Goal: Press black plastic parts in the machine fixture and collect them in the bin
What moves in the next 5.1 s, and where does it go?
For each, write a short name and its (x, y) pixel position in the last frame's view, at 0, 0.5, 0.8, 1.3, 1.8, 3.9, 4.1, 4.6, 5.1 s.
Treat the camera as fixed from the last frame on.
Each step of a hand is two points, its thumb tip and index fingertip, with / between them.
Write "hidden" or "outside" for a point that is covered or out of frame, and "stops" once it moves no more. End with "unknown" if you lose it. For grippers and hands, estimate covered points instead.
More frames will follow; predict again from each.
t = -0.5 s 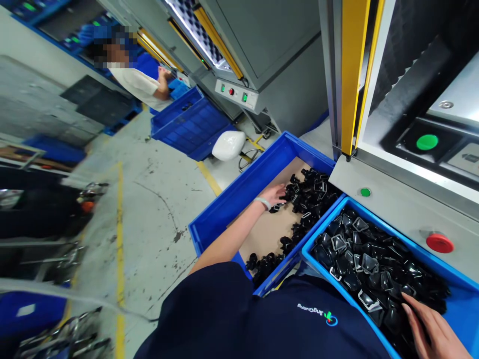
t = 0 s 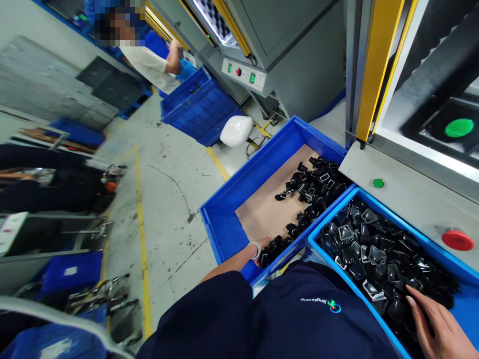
pile of black plastic housings: (311, 194) (315, 189) (319, 185) (321, 185) (314, 186) stops
black plastic housing: hidden hidden hidden hidden hidden hidden (322, 168) outside outside
right hand: (419, 320)/(406, 289) (424, 324)/(405, 295) (416, 317)/(406, 291) (414, 314)/(408, 288) (414, 314)/(410, 287) (409, 306)/(415, 292) (411, 304)/(414, 299) (455, 309)/(446, 312) outside

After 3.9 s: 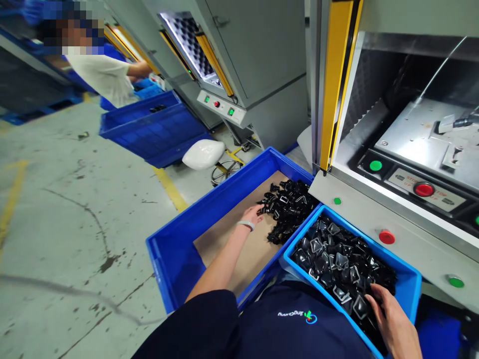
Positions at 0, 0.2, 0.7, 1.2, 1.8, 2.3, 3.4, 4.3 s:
black plastic housing: (464, 122) (464, 122) (464, 122) (464, 122) (464, 122) (464, 122) outside hidden
black plastic housing: hidden (295, 190) (409, 205) (434, 212) (423, 205) (431, 210) (465, 124) (464, 124)
small black plastic insert: hidden hidden hidden (439, 238) (436, 229) (430, 215) hidden hidden
right hand: (367, 299)/(371, 288) (368, 297)/(371, 295) (390, 285)/(387, 292) (452, 245)/(450, 244) (449, 249)/(428, 226) (432, 218)/(431, 222) outside (450, 335)/(462, 344)

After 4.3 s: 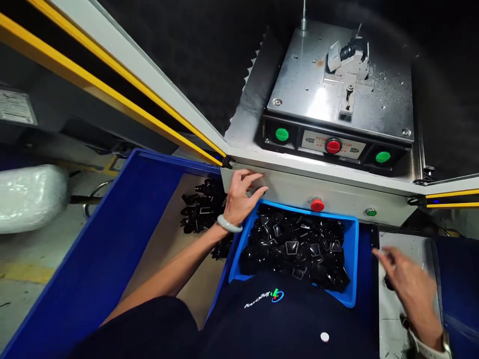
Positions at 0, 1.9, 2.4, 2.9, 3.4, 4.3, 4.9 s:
black plastic housing: (352, 49) hidden hidden hidden hidden (412, 183) hidden
black plastic housing: hidden hidden (201, 185) (251, 192) (307, 199) (352, 48) (351, 50)
left hand: (265, 185)/(264, 178) (239, 183)/(232, 175) (212, 180)/(207, 181) (239, 196)/(247, 185) (302, 203)/(306, 192) (362, 36)/(355, 32) (270, 187)/(269, 180)

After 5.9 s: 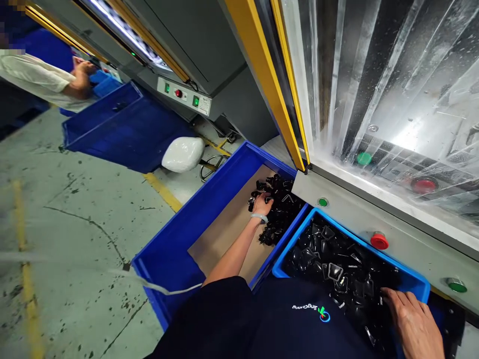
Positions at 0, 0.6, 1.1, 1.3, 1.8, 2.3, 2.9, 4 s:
black plastic housing: hidden (270, 191) (367, 240) (381, 233) (421, 126) outside outside hidden
right hand: (396, 303)/(383, 291) (387, 299)/(381, 278) (380, 244)/(378, 247) (388, 238)/(385, 240) outside outside (464, 287)/(460, 285) (392, 297)/(391, 291)

